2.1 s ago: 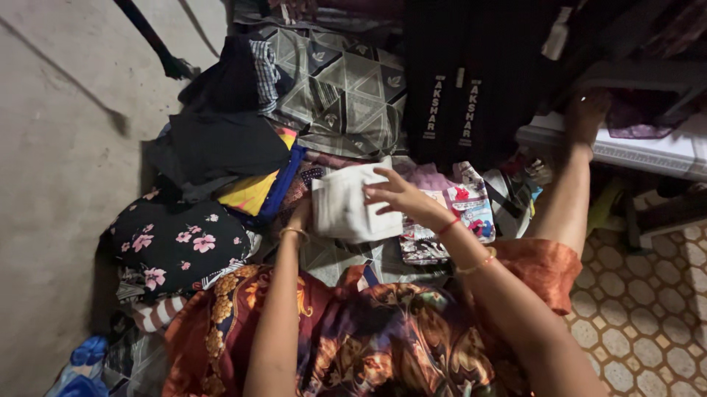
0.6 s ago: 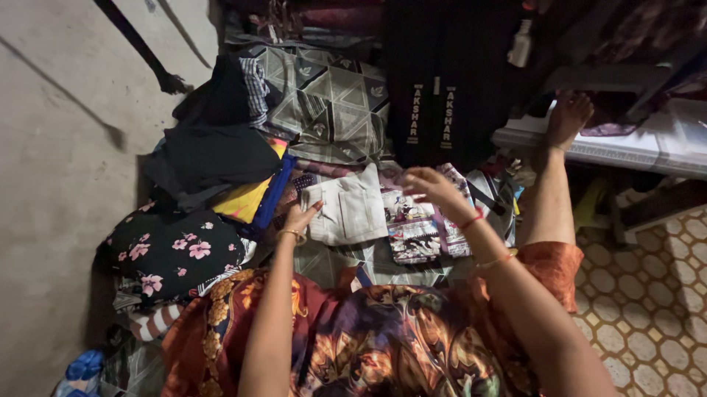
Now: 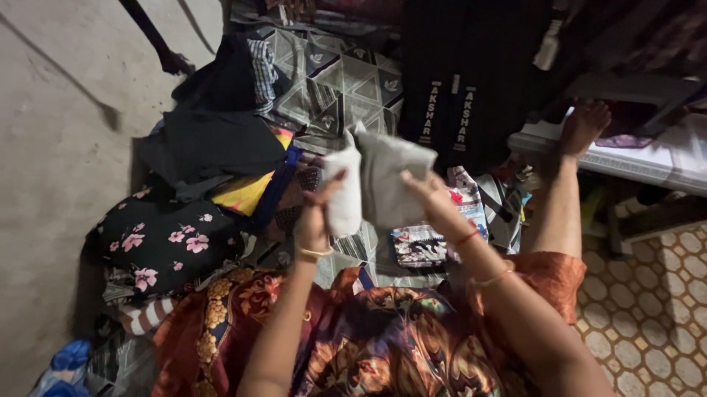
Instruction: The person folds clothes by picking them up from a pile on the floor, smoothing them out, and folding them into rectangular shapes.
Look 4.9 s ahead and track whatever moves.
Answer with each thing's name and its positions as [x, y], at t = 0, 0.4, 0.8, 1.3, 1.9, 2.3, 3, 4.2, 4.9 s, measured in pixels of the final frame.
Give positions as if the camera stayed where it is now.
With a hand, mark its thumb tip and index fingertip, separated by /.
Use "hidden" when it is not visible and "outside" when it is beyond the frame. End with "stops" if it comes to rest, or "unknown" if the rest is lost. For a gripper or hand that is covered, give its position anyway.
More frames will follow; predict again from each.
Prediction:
off-white trousers: [373, 183] [363, 161] [373, 165] [387, 195] [348, 196] [363, 217] [367, 212] [394, 200] [390, 204]
left hand: [328, 186]/[343, 177] [209, 184]/[245, 160] [216, 180]/[256, 156] [321, 190]/[292, 170] [356, 204]/[357, 211] [287, 181]/[307, 177] [305, 184]/[315, 183] [326, 198]/[315, 194] [269, 188]/[265, 184]
right hand: [407, 179]/[402, 172] [477, 151]/[466, 151] [492, 153]/[478, 163] [469, 155]/[443, 167] [381, 191]/[386, 168] [434, 146]/[412, 162] [430, 146]/[413, 160] [461, 148]/[460, 135] [502, 166]/[491, 162]

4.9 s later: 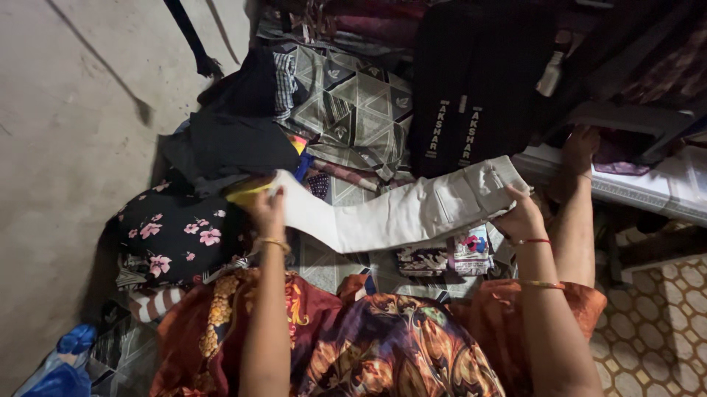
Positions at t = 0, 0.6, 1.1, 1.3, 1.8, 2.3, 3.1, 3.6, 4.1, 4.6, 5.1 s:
off-white trousers: [398, 215] [421, 211] [397, 210] [372, 217] [372, 218] [352, 181] [360, 210] [362, 207] [391, 175] [416, 178] [402, 183]
left hand: [281, 192]/[278, 188] [349, 227]/[336, 227] [338, 208]/[336, 206] [322, 200]/[330, 210] [349, 209]/[330, 207] [361, 222]/[362, 202] [343, 213]/[326, 211] [353, 208]/[345, 203] [409, 211]/[395, 193] [420, 255]/[432, 204] [382, 193]/[383, 187]
right hand: [508, 186]/[497, 182] [503, 184]/[496, 178] [435, 195]/[441, 182] [416, 199]/[416, 200] [432, 187]/[430, 191] [424, 188]/[425, 187] [420, 189]/[422, 182] [407, 187]/[409, 182] [414, 184]/[396, 187] [468, 167]/[428, 169] [450, 187]/[405, 181]

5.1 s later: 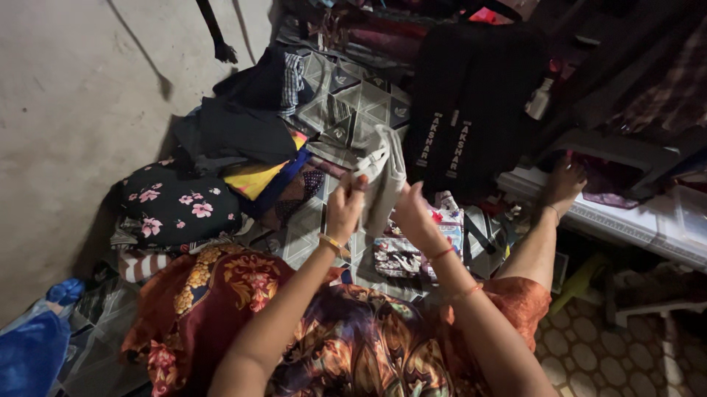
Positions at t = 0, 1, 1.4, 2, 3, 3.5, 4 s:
off-white trousers: [381, 176] [527, 209] hidden hidden hidden hidden hidden
navy blue garment: [254, 82] [254, 82] [254, 82] [254, 82] [251, 84] [378, 119] [399, 243]
blue and white checked garment: [292, 83] [292, 83] [292, 83] [292, 83] [315, 122] [323, 170] [354, 194]
left hand: [361, 181]/[367, 181] [317, 173]/[316, 167] [336, 181]/[333, 168] [303, 169]/[299, 164] [304, 163]/[305, 166] [298, 168]/[302, 175] [321, 191]/[319, 199]
right hand: [421, 182]/[386, 176] [506, 179]/[508, 172] [541, 168]/[541, 168] [302, 125]/[307, 111] [295, 42]/[296, 37] [414, 64]/[416, 62] [433, 163]/[432, 164]

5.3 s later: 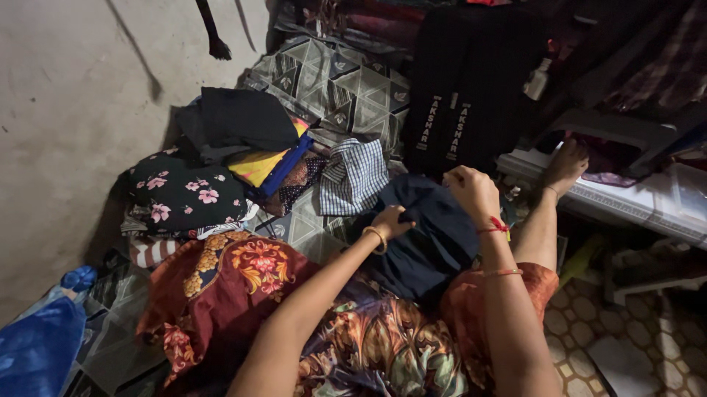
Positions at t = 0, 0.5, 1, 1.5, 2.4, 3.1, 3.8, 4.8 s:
navy blue garment: [420, 234] [424, 234] [355, 145] [321, 82] [371, 181] [383, 166] [380, 162] [389, 171]
left hand: [415, 224]/[405, 216] [430, 238]/[416, 229] [317, 110]/[323, 101] [368, 31]/[353, 36] [404, 237]/[415, 242] [336, 161]/[344, 161] [350, 156]/[356, 153] [369, 187]/[357, 165]
right hand: [448, 176]/[450, 176] [452, 178]/[455, 177] [467, 161]/[470, 162] [472, 148]/[449, 148] [462, 206]/[450, 191] [466, 193]/[466, 195] [459, 188]/[468, 168] [475, 185]/[469, 191]

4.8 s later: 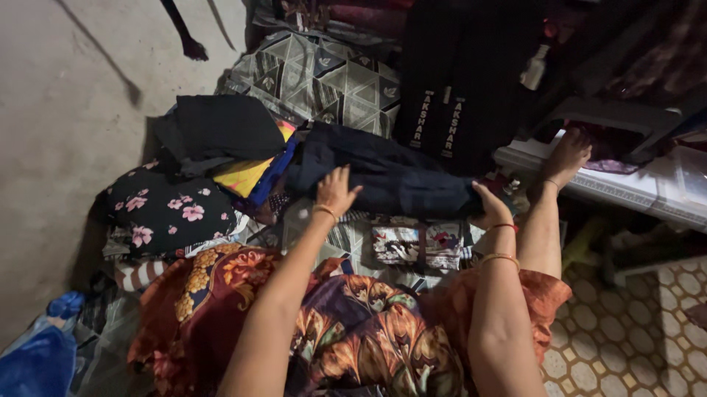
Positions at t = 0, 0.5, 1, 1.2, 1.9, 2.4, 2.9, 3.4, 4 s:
navy blue garment: [381, 176] [372, 175] [337, 173] [342, 172] [341, 176] [338, 152] [416, 209] [416, 204] [413, 204]
left hand: [361, 189]/[348, 167] [421, 219]/[406, 186] [331, 180]/[342, 190] [335, 178]/[344, 196] [315, 188]/[312, 206] [322, 143]/[317, 146] [419, 252]/[431, 234] [458, 239]/[442, 202] [428, 215]/[424, 196]
right hand: [471, 181]/[466, 188] [450, 197]/[451, 181] [446, 167]/[436, 165] [440, 166]/[429, 167] [444, 168]/[435, 167] [451, 170]/[441, 169] [482, 193]/[455, 198] [480, 193]/[457, 205] [453, 219]/[449, 219]

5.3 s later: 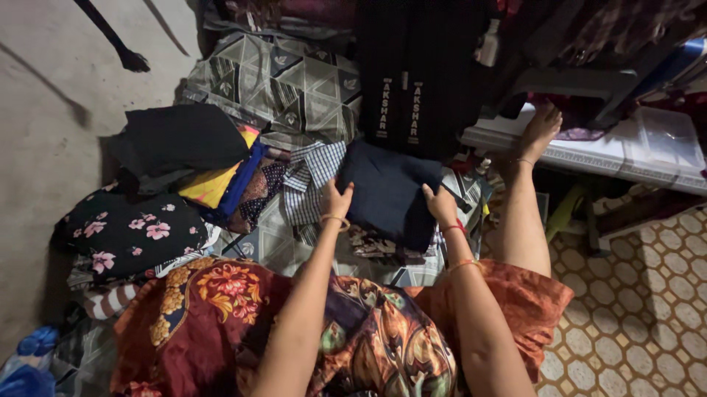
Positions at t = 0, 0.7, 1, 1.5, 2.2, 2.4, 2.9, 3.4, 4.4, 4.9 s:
navy blue garment: [389, 193] [397, 180] [389, 195] [394, 197] [391, 196] [388, 196] [386, 193] [390, 197] [379, 201] [379, 201]
left hand: [353, 181]/[336, 174] [369, 193]/[336, 186] [376, 195]/[351, 174] [382, 192]/[366, 178] [388, 202]/[371, 182] [386, 200]/[369, 181] [401, 193]/[385, 173] [407, 210]/[389, 183] [373, 204]/[363, 182] [311, 164]/[293, 158]
right hand: [424, 183]/[433, 184] [435, 162]/[446, 160] [437, 161]/[441, 168] [412, 183]/[427, 179] [426, 207]/[442, 217] [417, 205]/[433, 206] [424, 207]/[423, 196] [435, 219]/[448, 206] [400, 196]/[411, 179] [393, 165]/[401, 160]

